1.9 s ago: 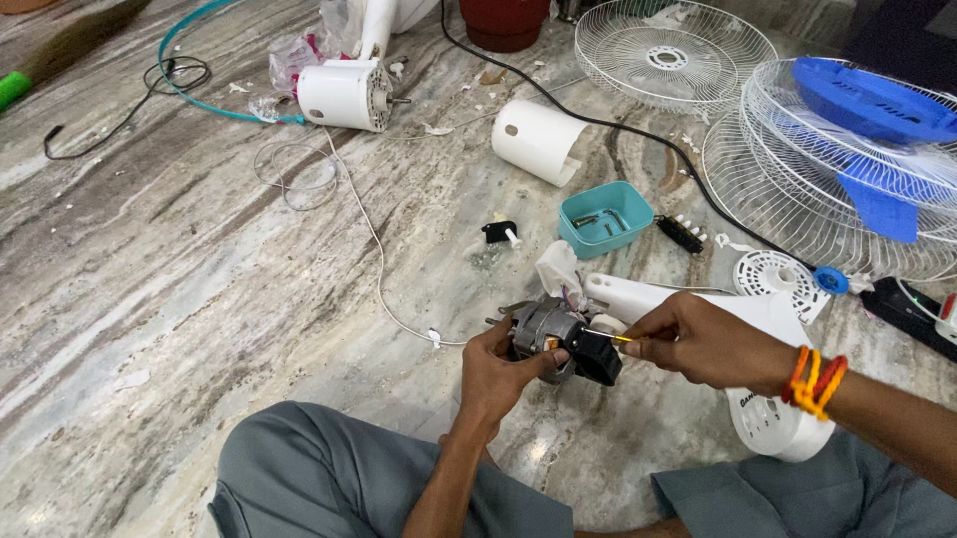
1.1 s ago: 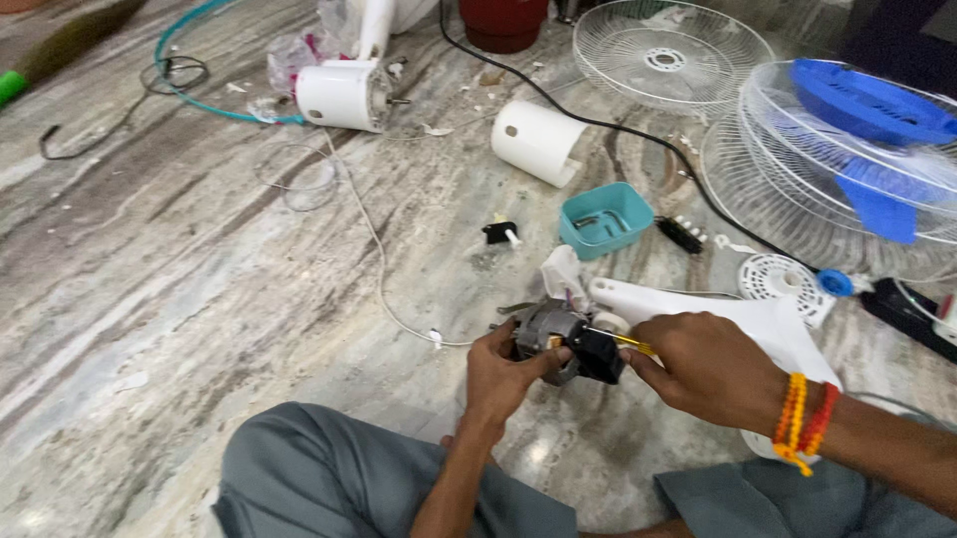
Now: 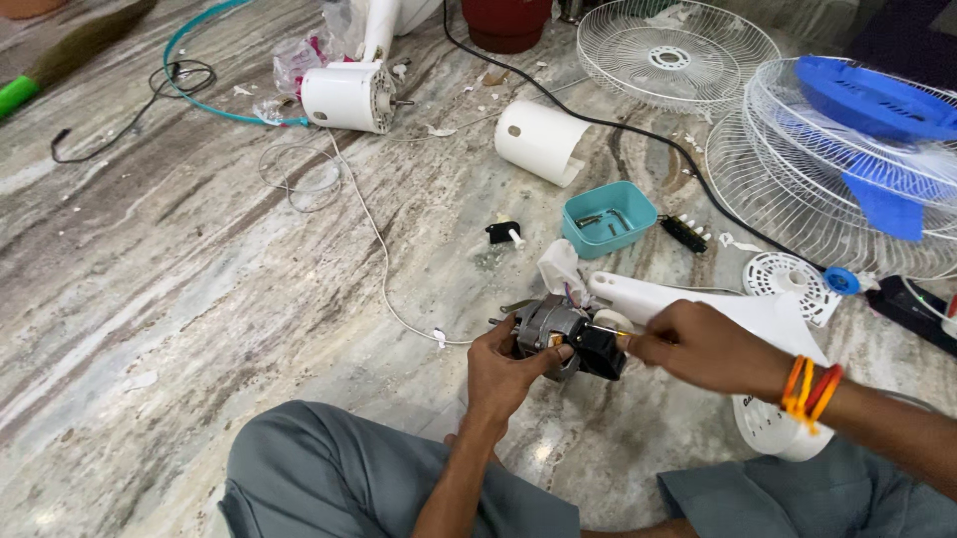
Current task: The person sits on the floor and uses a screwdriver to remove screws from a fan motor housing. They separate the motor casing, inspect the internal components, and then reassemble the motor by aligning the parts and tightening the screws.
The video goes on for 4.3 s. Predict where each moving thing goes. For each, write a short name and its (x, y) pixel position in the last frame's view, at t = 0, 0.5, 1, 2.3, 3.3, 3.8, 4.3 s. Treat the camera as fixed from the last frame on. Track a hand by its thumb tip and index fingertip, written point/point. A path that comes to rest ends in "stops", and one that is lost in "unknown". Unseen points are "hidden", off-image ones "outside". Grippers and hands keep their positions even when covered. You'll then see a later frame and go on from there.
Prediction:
yellow screwdriver: (622, 333) (615, 342) (617, 334) (612, 363) (607, 363) stops
left hand: (567, 351)/(534, 318) (566, 358)/(515, 316) (566, 351)/(538, 320) (564, 361)/(527, 331) (564, 364)/(519, 329) (564, 366)/(514, 328) (566, 370)/(511, 330)
right hand: (621, 342)/(649, 366) (627, 352)/(644, 368) (631, 354)/(641, 349) (617, 360)/(633, 390) (612, 357)/(628, 392) (610, 365)/(634, 400) (615, 377)/(626, 388)

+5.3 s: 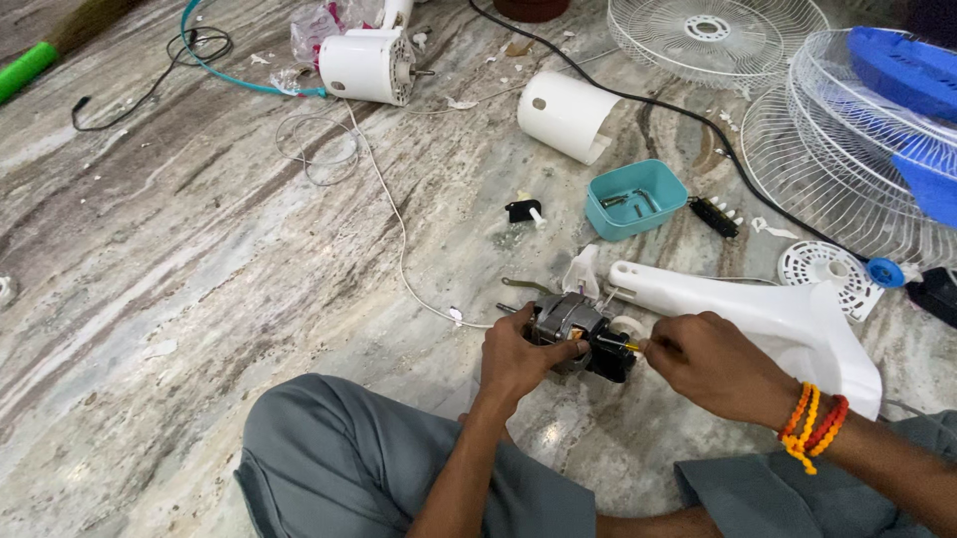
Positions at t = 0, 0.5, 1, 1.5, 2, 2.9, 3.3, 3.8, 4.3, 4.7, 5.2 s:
right hand: (643, 350)/(669, 366) (639, 351)/(656, 360) (639, 349)/(655, 369) (640, 356)/(645, 356) (635, 364)/(651, 356) (641, 357)/(653, 341) (642, 360)/(653, 356) (641, 362)/(646, 345) (639, 353)/(643, 354) (643, 354)/(654, 366) (648, 351)/(652, 359)

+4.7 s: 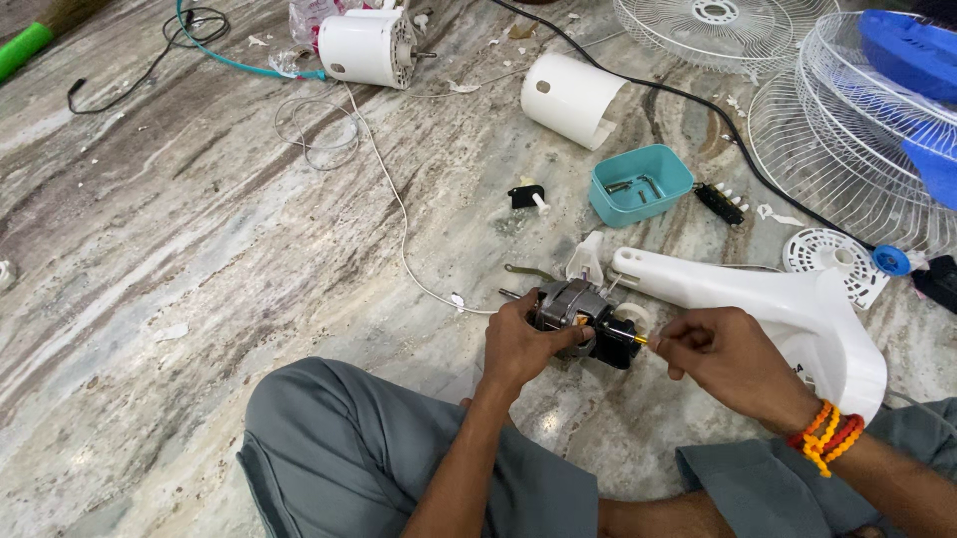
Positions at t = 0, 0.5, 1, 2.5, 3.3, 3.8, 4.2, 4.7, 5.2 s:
yellow screwdriver: (641, 339) (645, 338) (646, 340) (648, 339) (620, 311) (626, 302) (623, 300) (622, 303) (668, 292)
left hand: (592, 336)/(533, 295) (593, 336)/(538, 295) (594, 337)/(538, 293) (595, 334)/(542, 295) (598, 337)/(546, 298) (598, 338)/(556, 306) (599, 338)/(555, 305) (598, 339)/(563, 308) (598, 340)/(543, 300)
right hand: (650, 344)/(661, 355) (656, 340)/(659, 349) (655, 340)/(655, 350) (648, 351)/(655, 351) (613, 330)/(630, 332) (611, 329)/(631, 333) (614, 330)/(620, 333) (617, 331)/(627, 330) (649, 327)/(648, 330)

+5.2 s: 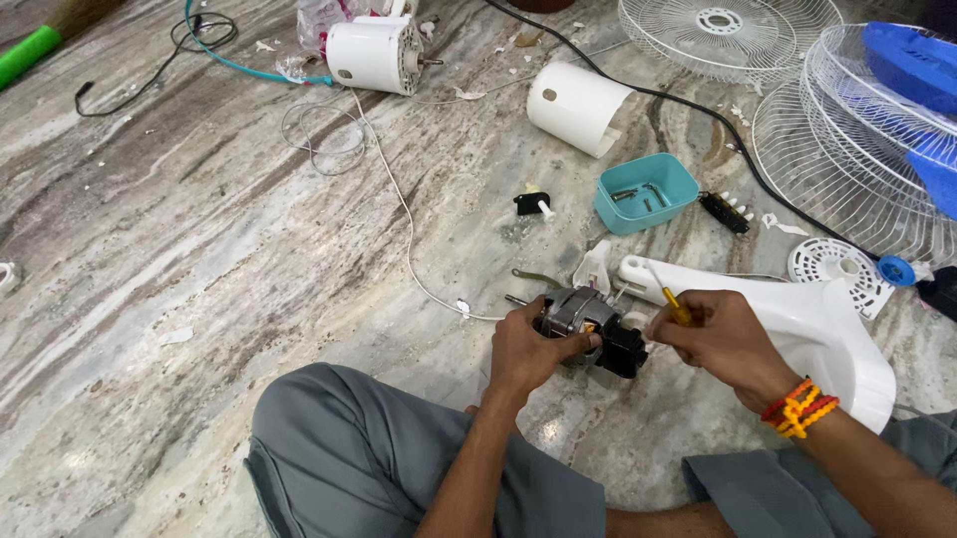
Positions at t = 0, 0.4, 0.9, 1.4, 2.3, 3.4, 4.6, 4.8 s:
yellow screwdriver: (670, 297) (688, 312) (693, 200) (620, 173) (548, 170) (646, 340) (670, 333) (653, 337)
left hand: (600, 345)/(544, 305) (596, 340)/(549, 303) (595, 349)/(558, 320) (591, 344)/(539, 300) (593, 355)/(543, 318) (602, 346)/(564, 321) (590, 338)/(556, 320) (590, 339)/(554, 330)
right hand: (652, 332)/(650, 335) (674, 340)/(676, 338) (677, 224)/(678, 218) (616, 194)/(623, 189) (555, 190)/(563, 174) (623, 357)/(644, 354) (667, 343)/(665, 337) (665, 342)/(661, 351)

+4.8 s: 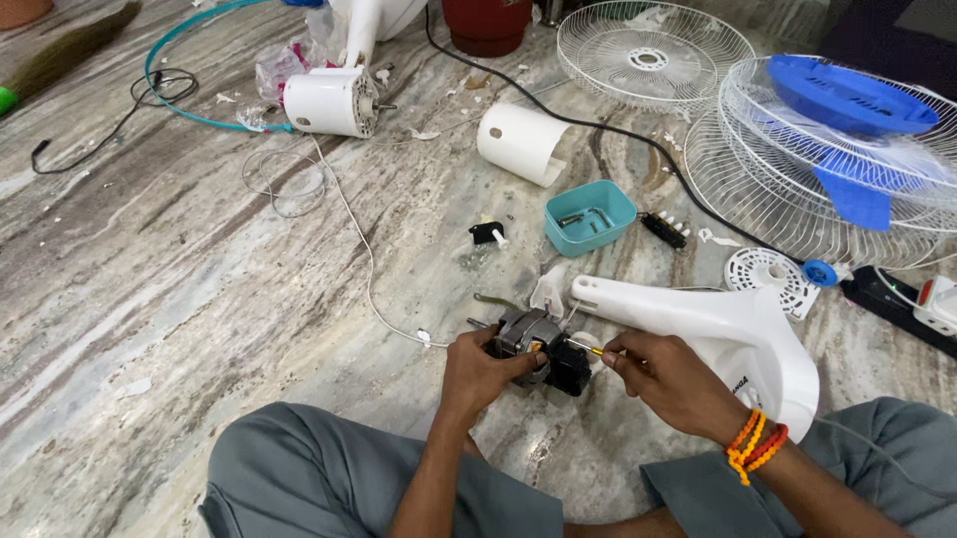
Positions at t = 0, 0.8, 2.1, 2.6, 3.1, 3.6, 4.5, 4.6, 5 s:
left hand: (540, 358)/(508, 352) (540, 359)/(499, 339) (541, 366)/(523, 312) stops
right hand: (608, 356)/(607, 365) (609, 356)/(612, 380) (594, 360)/(617, 371) (597, 352)/(610, 377) (622, 368)/(624, 358) (605, 347)/(632, 371) (603, 359)/(632, 370) (605, 367)/(626, 372) (601, 358)/(625, 374)

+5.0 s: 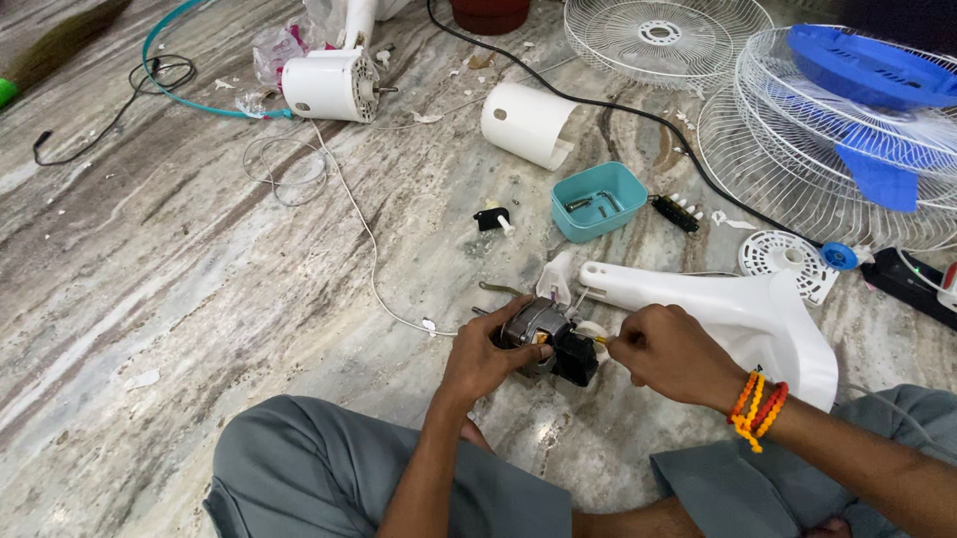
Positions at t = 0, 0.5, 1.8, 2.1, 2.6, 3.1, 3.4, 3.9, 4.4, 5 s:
yellow screwdriver: (600, 339) (602, 339) (603, 336) (618, 337) (617, 336) (614, 324) (605, 322) (602, 325) (610, 329) (601, 327)
right hand: (609, 348)/(633, 364) (608, 350)/(622, 353) (607, 344)/(623, 344) (611, 350)/(617, 336) (609, 344)/(617, 340) (611, 333)/(616, 328) (619, 322)/(625, 335) (614, 329)/(624, 344) (610, 339)/(624, 338) (609, 335)/(630, 344)

